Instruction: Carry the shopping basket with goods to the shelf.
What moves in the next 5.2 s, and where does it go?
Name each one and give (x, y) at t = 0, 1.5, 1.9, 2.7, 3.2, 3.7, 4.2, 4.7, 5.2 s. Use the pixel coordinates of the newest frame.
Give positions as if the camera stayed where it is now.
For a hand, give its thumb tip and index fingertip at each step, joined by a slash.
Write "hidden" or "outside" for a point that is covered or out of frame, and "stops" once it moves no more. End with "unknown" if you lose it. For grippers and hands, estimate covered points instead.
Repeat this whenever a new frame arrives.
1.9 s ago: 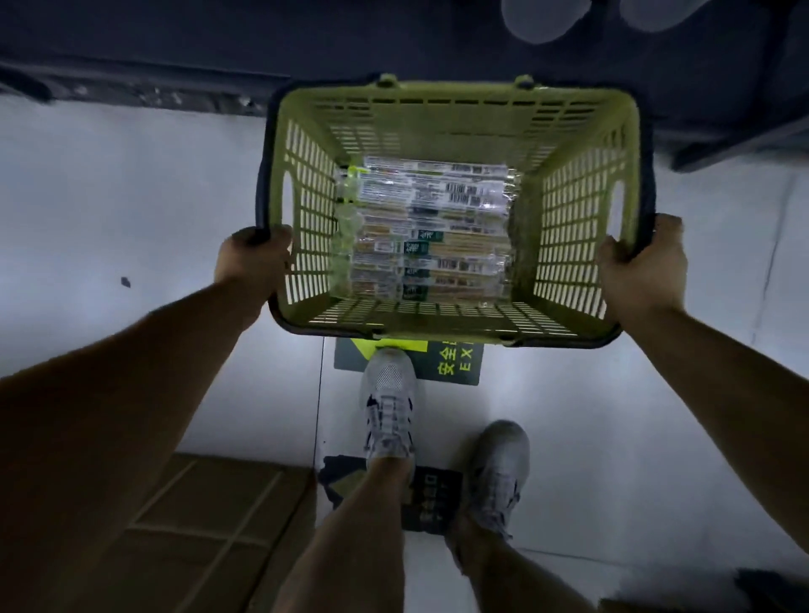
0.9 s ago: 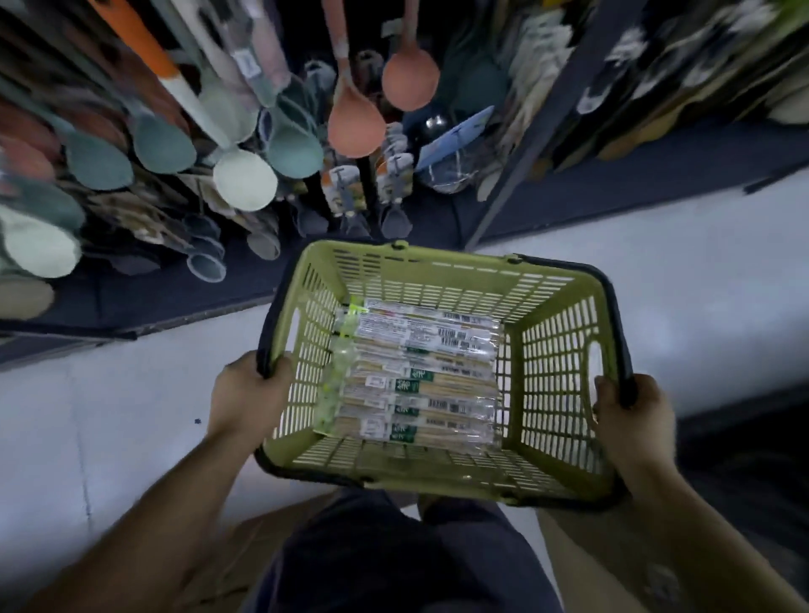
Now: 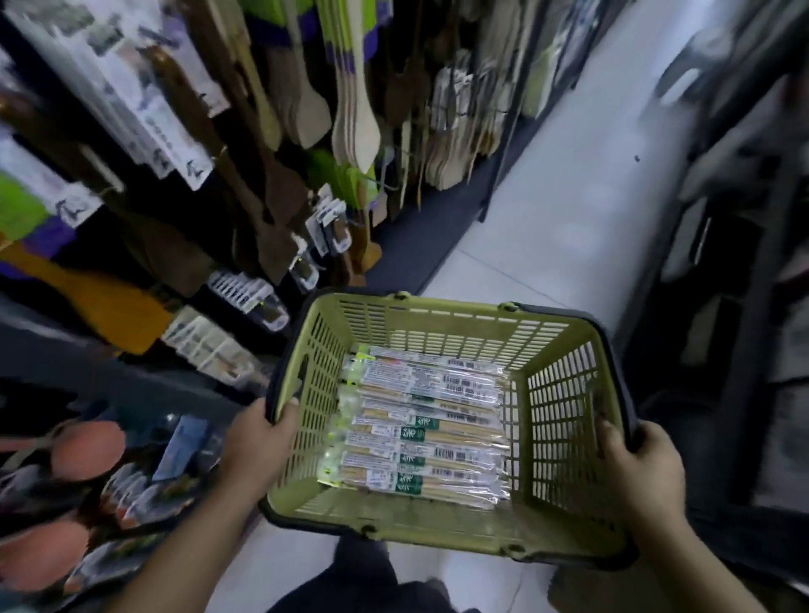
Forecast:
green plastic shopping basket: (449, 427) (648, 75) (683, 20) outside outside outside outside outside outside
left hand: (292, 401)/(290, 425) (580, 18)/(576, 27) outside outside outside outside outside outside outside
right hand: (608, 419)/(611, 432) (767, 50)/(770, 60) outside outside outside outside outside outside outside

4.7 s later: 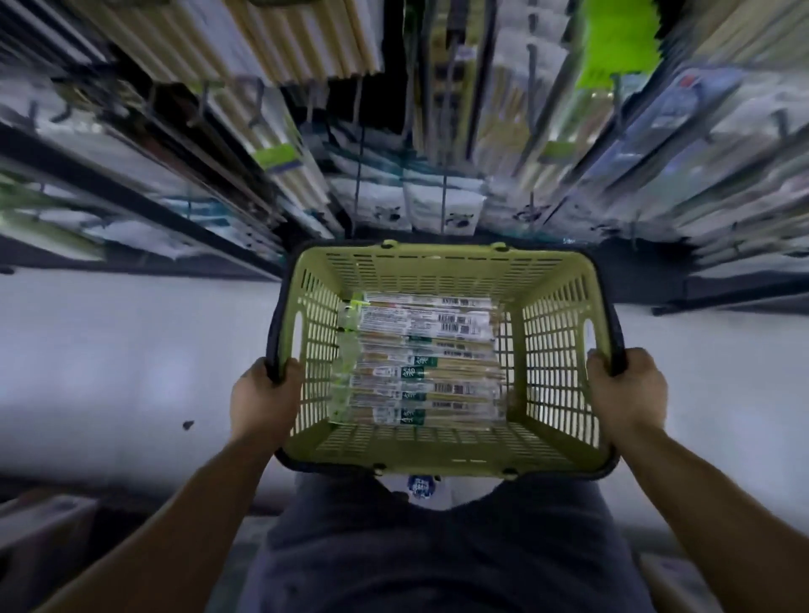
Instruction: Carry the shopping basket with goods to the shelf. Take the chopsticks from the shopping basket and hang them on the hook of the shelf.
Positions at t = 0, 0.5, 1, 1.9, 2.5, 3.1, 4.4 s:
green plastic shopping basket: (445, 360) (435, 360) (419, 340) (421, 333) stops
bunch of packaged chopsticks: (417, 388) (417, 388) (417, 388) (417, 388) (400, 351) (363, 343) (340, 341)
left hand: (289, 361)/(287, 384) (331, 359)/(332, 371) (343, 338)/(339, 348) (347, 327)/(344, 336) (347, 326)/(345, 332) (367, 322)/(370, 320) (342, 320)/(345, 327)
right hand: (599, 353)/(607, 372) (533, 356)/(540, 367) (493, 337)/(500, 346) (419, 348)/(420, 343) (410, 363)/(408, 351) (368, 345)/(378, 349) (410, 349)/(411, 338)

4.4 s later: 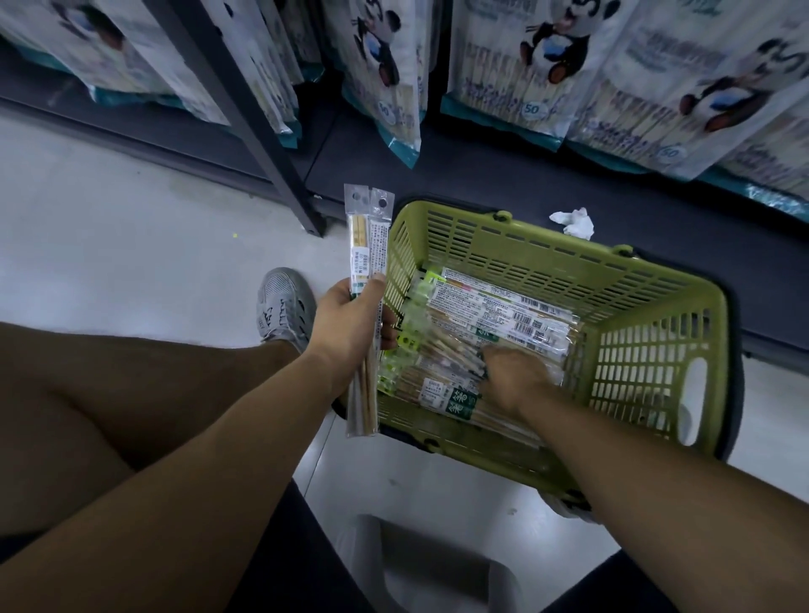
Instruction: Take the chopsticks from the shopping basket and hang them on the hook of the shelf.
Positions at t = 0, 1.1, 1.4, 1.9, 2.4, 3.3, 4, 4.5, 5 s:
bunch of packaged chopsticks: (365, 310) (380, 306) (376, 303) (373, 308) (389, 313) (558, 103) hidden hidden hidden
small handful of chopstick packs: hidden (494, 321) (494, 329) (488, 328) (498, 303) hidden hidden hidden hidden
left hand: (377, 272)/(380, 292) (406, 272)/(393, 267) (399, 275)/(390, 273) (392, 273)/(381, 272) (403, 277)/(395, 275) outside unknown
right hand: (481, 381)/(486, 360) (486, 338)/(493, 310) (486, 348)/(494, 313) (490, 338)/(495, 316) (491, 321)/(497, 320) (601, 81)/(579, 1) unknown

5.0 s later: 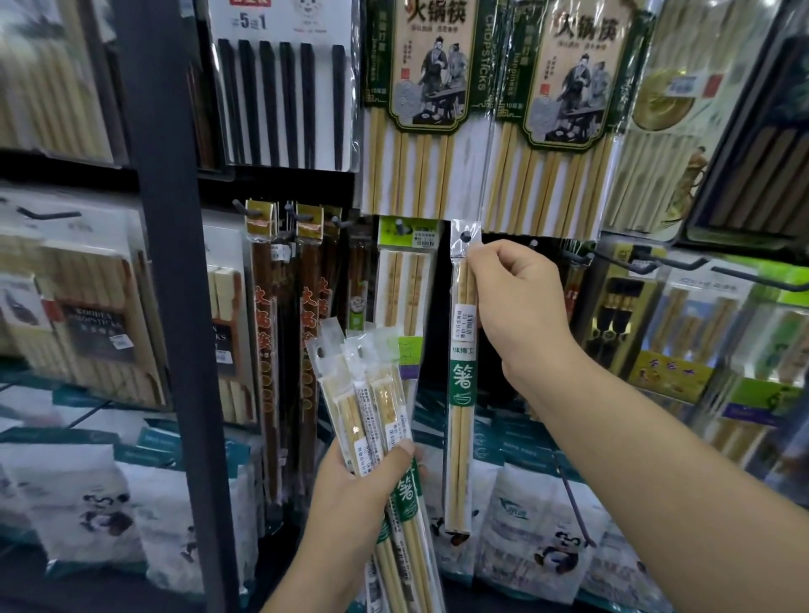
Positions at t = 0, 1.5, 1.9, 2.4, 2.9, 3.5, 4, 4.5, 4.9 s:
green-label chopstick pack: (461, 377) (454, 324) (454, 324) hidden hidden hidden hidden hidden hidden
green-label chopstick pack: hidden (443, 475) (457, 388) (452, 377) (440, 351) (440, 351) (440, 351) hidden hidden
green-label chopstick pack: hidden hidden hidden hidden (418, 472) (464, 381) (459, 376) (450, 328) (450, 328)
left hand: (407, 444)/(389, 428) (424, 445)/(417, 424) (412, 436)/(406, 416) (407, 439)/(396, 419) (422, 444)/(412, 421) (399, 442)/(394, 430) (395, 440)/(392, 432) (411, 441)/(404, 427) (417, 444)/(407, 421)
right hand: (475, 246)/(473, 285) (420, 367)/(430, 364) (481, 257)/(458, 283) (476, 250)/(466, 281) (425, 327)/(427, 357) (476, 253)/(466, 272) (478, 255)/(469, 280) (403, 349)/(398, 366) (419, 347)/(414, 359)

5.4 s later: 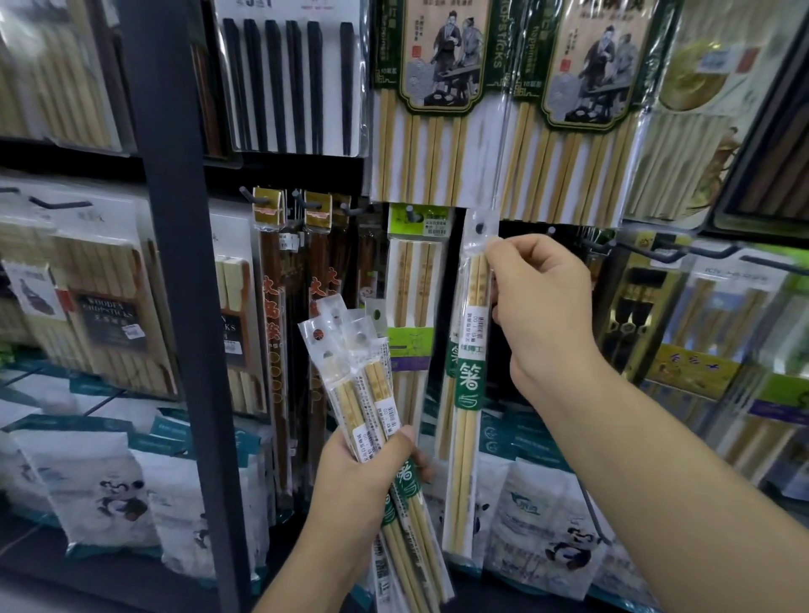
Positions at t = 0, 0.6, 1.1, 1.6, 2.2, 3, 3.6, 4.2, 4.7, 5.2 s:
bunch of packaged chopsticks: (384, 461) (384, 462) (387, 463) (387, 468) (393, 469) (385, 474) (379, 466) (378, 470) (376, 476) (375, 481)
green-label chopstick pack: (469, 382) (462, 373) (452, 343) (452, 343) (452, 343) (452, 343) (452, 343) (452, 343) hidden hidden
green-label chopstick pack: hidden hidden hidden (418, 420) (444, 431) (475, 413) (476, 373) (472, 346) (461, 312) (461, 312)
green-label chopstick pack: hidden hidden hidden hidden hidden hidden hidden (401, 466) (432, 452) (467, 382)
left hand: (404, 427)/(395, 426) (407, 431)/(398, 430) (418, 433)/(408, 432) (418, 434)/(416, 418) (422, 444)/(424, 424) (426, 460)/(415, 445) (410, 448)/(399, 442) (417, 437)/(410, 436) (426, 434)/(424, 431) (417, 442)/(397, 447)
right hand: (489, 249)/(483, 260) (487, 241)/(485, 265) (445, 303)/(443, 316) (431, 337)/(431, 349) (456, 324)/(447, 342) (472, 317)/(479, 349) (487, 242)/(453, 269) (487, 259)/(496, 301) (413, 346)/(415, 353) (477, 246)/(466, 262)

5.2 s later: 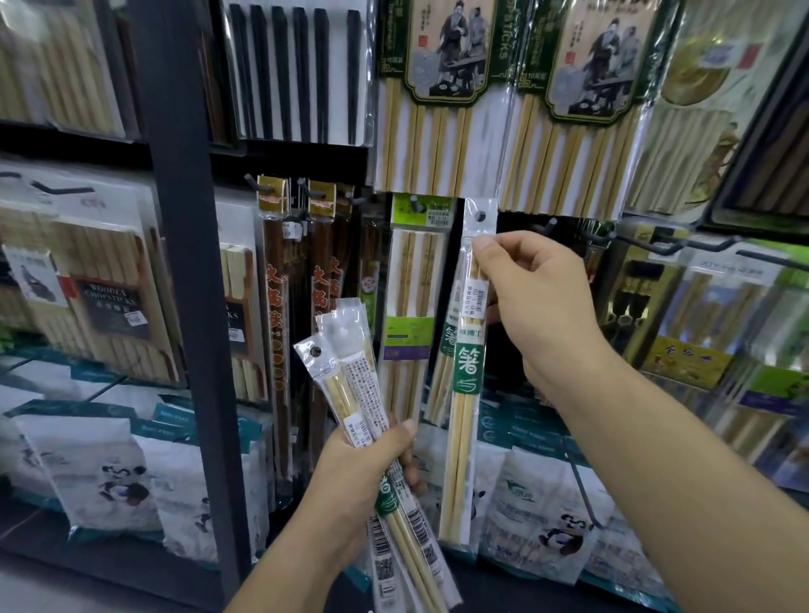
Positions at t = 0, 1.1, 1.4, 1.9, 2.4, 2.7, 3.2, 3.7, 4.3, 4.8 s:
bunch of packaged chopsticks: (377, 465) (385, 469) (384, 473) (371, 464) (370, 462) (364, 457) (366, 449) (375, 458) (363, 451) (364, 443)
green-label chopstick pack: (468, 369) (448, 341) (448, 341) (448, 341) (448, 341) (448, 341) hidden hidden hidden hidden
green-label chopstick pack: hidden (388, 484) (388, 490) (465, 378) (467, 363) (475, 349) (452, 323) hidden hidden hidden
green-label chopstick pack: hidden hidden hidden hidden (376, 479) (369, 479) (395, 472) (462, 370) (457, 351) (462, 317)
green-label chopstick pack: hidden hidden hidden hidden hidden hidden hidden (379, 471) (368, 470) (404, 470)
left hand: (418, 427)/(398, 433) (434, 432)/(426, 427) (429, 439)/(424, 428) (411, 423)/(393, 435) (374, 383)/(397, 439) (378, 386)/(393, 438) (389, 395)/(422, 431) (389, 393)/(408, 431) (390, 402)/(395, 446) (424, 420)/(407, 426)
right hand: (480, 236)/(469, 252) (378, 354)/(398, 355) (367, 375)/(400, 368) (482, 245)/(462, 270) (485, 227)/(479, 269) (488, 242)/(487, 287) (398, 348)/(403, 370) (487, 230)/(481, 266) (481, 252)/(485, 287) (404, 347)/(422, 362)

